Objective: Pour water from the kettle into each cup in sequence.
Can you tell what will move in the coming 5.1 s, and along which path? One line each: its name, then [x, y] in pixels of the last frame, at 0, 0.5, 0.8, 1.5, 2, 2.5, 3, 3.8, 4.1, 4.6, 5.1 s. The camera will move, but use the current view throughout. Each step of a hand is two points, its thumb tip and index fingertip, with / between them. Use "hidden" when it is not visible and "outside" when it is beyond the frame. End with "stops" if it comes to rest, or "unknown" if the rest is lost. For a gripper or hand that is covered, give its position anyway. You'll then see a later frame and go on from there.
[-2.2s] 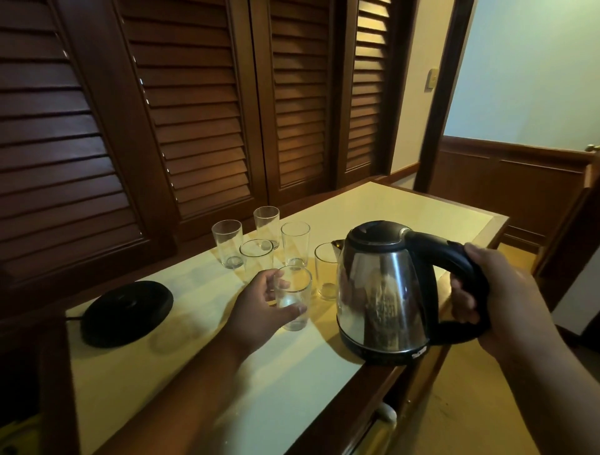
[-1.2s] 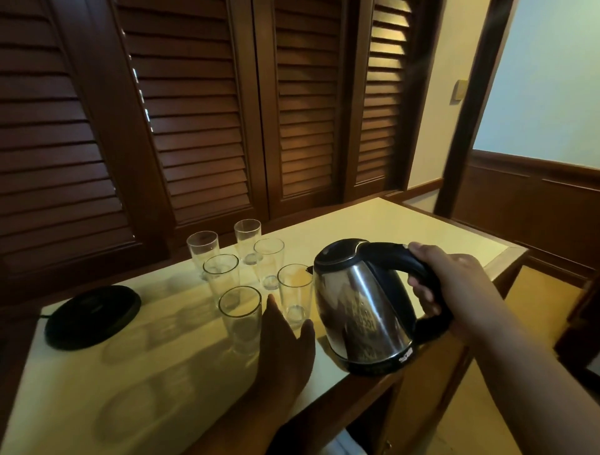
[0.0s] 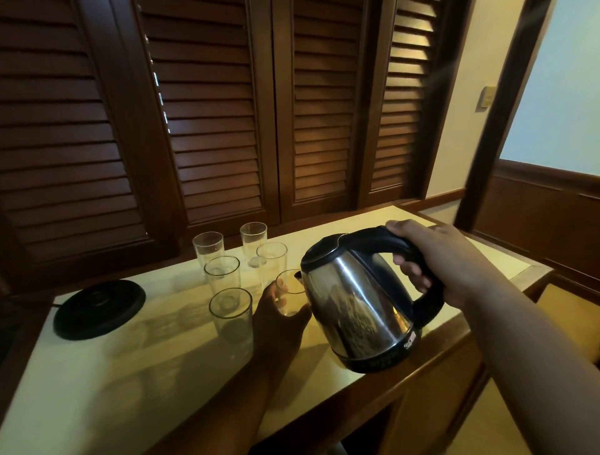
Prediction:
steel electric kettle with black handle: [359, 303] [364, 302] [365, 299] [366, 300] [366, 299] [366, 301] [374, 285] [372, 268] [356, 257] [335, 245] [327, 240]
left hand: [318, 301]/[284, 281] [315, 301]/[283, 282] [316, 301]/[284, 283] [316, 301]/[283, 282] [315, 301]/[285, 282] [316, 303]/[284, 282] [314, 302]/[281, 279] [283, 259]/[291, 243] [280, 267]/[281, 231] [270, 280]/[274, 240] [274, 267]/[270, 243]
right hand: [388, 224]/[385, 254] [386, 219]/[393, 252] [384, 217]/[394, 251] [384, 216]/[394, 251] [385, 216]/[393, 252] [392, 223]/[398, 258] [440, 234]/[426, 265] [423, 233]/[412, 263] [402, 223]/[394, 250] [380, 214]/[369, 242] [375, 207]/[366, 246]

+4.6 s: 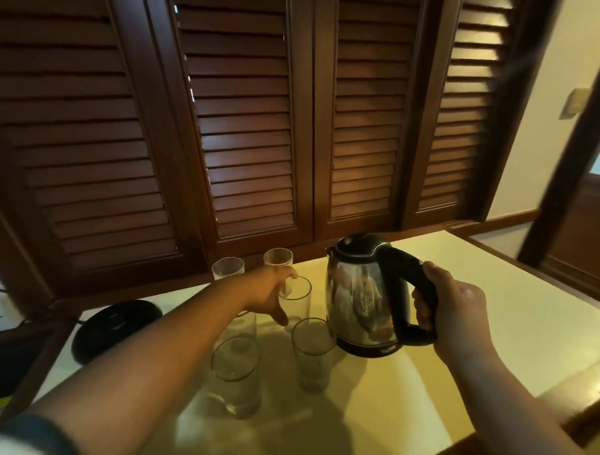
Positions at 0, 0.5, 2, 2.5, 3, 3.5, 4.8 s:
steel electric kettle with black handle: [366, 296] [355, 291] [350, 247] [349, 247] [353, 259] [359, 263] [367, 256]
clear drinking glass: [295, 302] [295, 295] [280, 279] [279, 279] [285, 284] [297, 294] [297, 298]
left hand: [288, 323]/[297, 273] [293, 309]/[292, 278] [284, 287]/[277, 254] [281, 285]/[274, 254] [288, 291]/[287, 252] [299, 310]/[299, 273] [300, 310]/[296, 265]
right hand: [427, 263]/[411, 298] [422, 257]/[405, 304] [347, 170]/[358, 200] [344, 169]/[355, 198] [394, 195]/[390, 222] [416, 219]/[404, 241] [431, 221]/[416, 239]

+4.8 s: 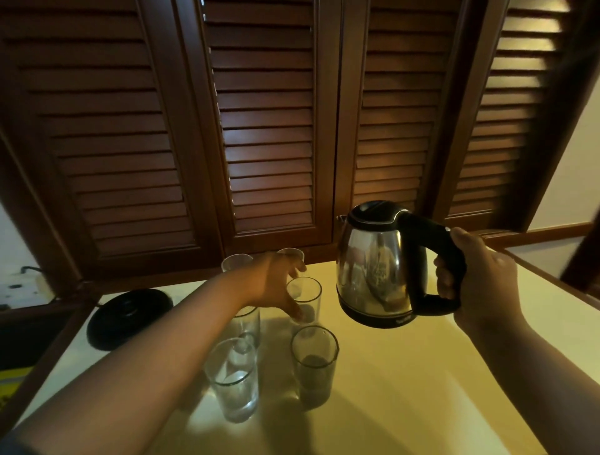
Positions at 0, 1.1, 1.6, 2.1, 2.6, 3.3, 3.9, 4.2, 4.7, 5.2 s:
steel electric kettle with black handle: [380, 265] [308, 249] [289, 244] [265, 264] [265, 263] [277, 260] [287, 258] [290, 254] [290, 249] [305, 217]
clear drinking glass: [304, 302] [296, 316] stops
clear drinking glass: [245, 329] [243, 316] [224, 295] [206, 299] [199, 300] [209, 302] [216, 300] [219, 300] [228, 301] [240, 312]
left hand: [305, 315]/[306, 267] [254, 343]/[246, 309] [244, 305]/[227, 278] [227, 307]/[211, 284] [224, 307]/[207, 281] [230, 308]/[214, 278] [235, 307]/[219, 276] [235, 309]/[222, 281] [247, 313]/[232, 287] [252, 333]/[243, 305]
right hand: [455, 232]/[436, 251] [387, 200]/[365, 217] [359, 188]/[342, 211] [300, 183]/[302, 216] [261, 172]/[276, 209] [268, 171]/[287, 206] [278, 165]/[298, 200] [290, 160]/[304, 197] [344, 171]/[340, 205] [391, 173]/[370, 189]

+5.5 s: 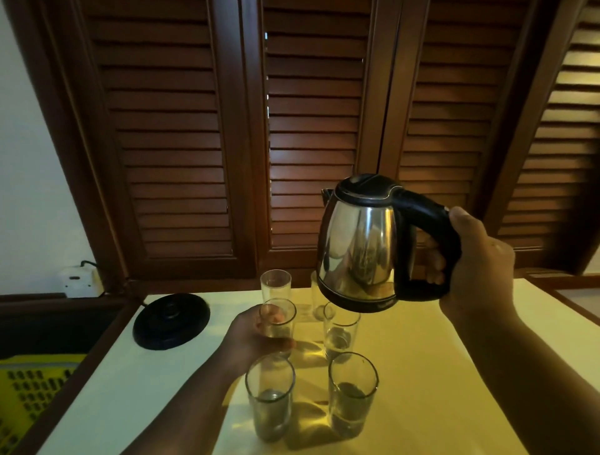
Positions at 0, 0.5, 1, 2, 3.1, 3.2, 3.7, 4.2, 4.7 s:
clear drinking glass: [276, 286] [276, 286] [276, 286] [274, 280] [290, 255] [289, 256] [287, 257] stops
left hand: [290, 351]/[282, 320] [290, 332]/[280, 306] [277, 314]/[261, 286] [278, 296]/[274, 277] [297, 272]/[290, 246] stops
right hand: [454, 212]/[429, 226] [455, 218]/[434, 232] [451, 224]/[430, 237] [442, 215]/[422, 229] [376, 153]/[377, 189] [372, 154]/[378, 189] [369, 157]/[375, 192] stops

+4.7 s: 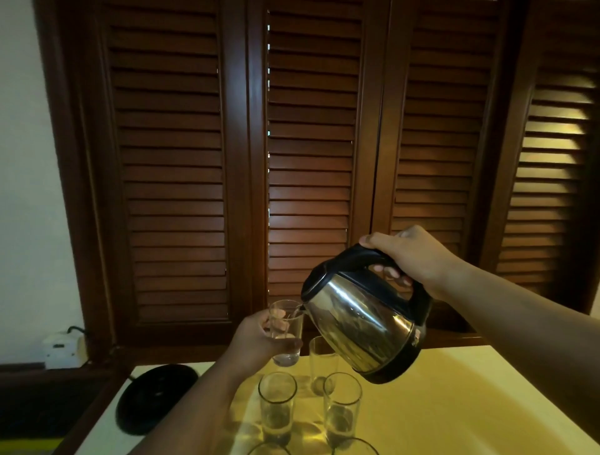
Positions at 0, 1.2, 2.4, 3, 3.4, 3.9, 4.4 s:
steel electric kettle with black handle: [363, 318] [362, 296] [408, 346] [411, 360] [415, 365] [420, 380] [425, 388]
clear drinking glass: [286, 332] [279, 339] [279, 358] [285, 366] stops
left hand: [299, 346]/[289, 318] [291, 357]/[277, 326] [270, 354]/[276, 351] [271, 346]/[258, 335] [301, 339]/[303, 306] [326, 374]/[335, 338] [328, 373]/[337, 345]
right hand: [359, 235]/[367, 267] [437, 266]/[417, 284] [482, 328]/[457, 344] [487, 344]/[466, 363] [491, 350]/[471, 372] [491, 362]/[471, 386] [495, 369]/[475, 397]

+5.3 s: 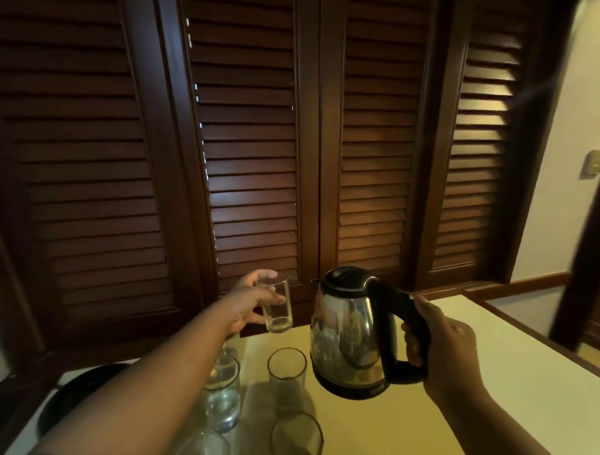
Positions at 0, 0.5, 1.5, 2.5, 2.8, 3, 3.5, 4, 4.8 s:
steel electric kettle with black handle: [352, 333] [345, 306] [335, 304] [332, 300] [330, 301] [328, 301] [328, 299] [333, 303] [355, 319]
clear drinking glass: [277, 304] [276, 307] [270, 314] [268, 319] [267, 321] [267, 322] [267, 320] [271, 318] [282, 327]
left hand: [283, 302]/[280, 276] [283, 310]/[280, 279] [274, 316]/[274, 286] [273, 321]/[276, 294] [272, 321]/[274, 295] [272, 323]/[275, 296] [273, 321]/[275, 296] [272, 316]/[276, 293] [282, 344]/[278, 309]
right hand: [416, 301]/[401, 332] [391, 250]/[379, 276] [341, 221]/[345, 254] [321, 216]/[330, 243] [319, 217]/[328, 243] [317, 219]/[326, 244] [317, 218]/[327, 244] [342, 231]/[348, 259] [417, 285]/[401, 309]

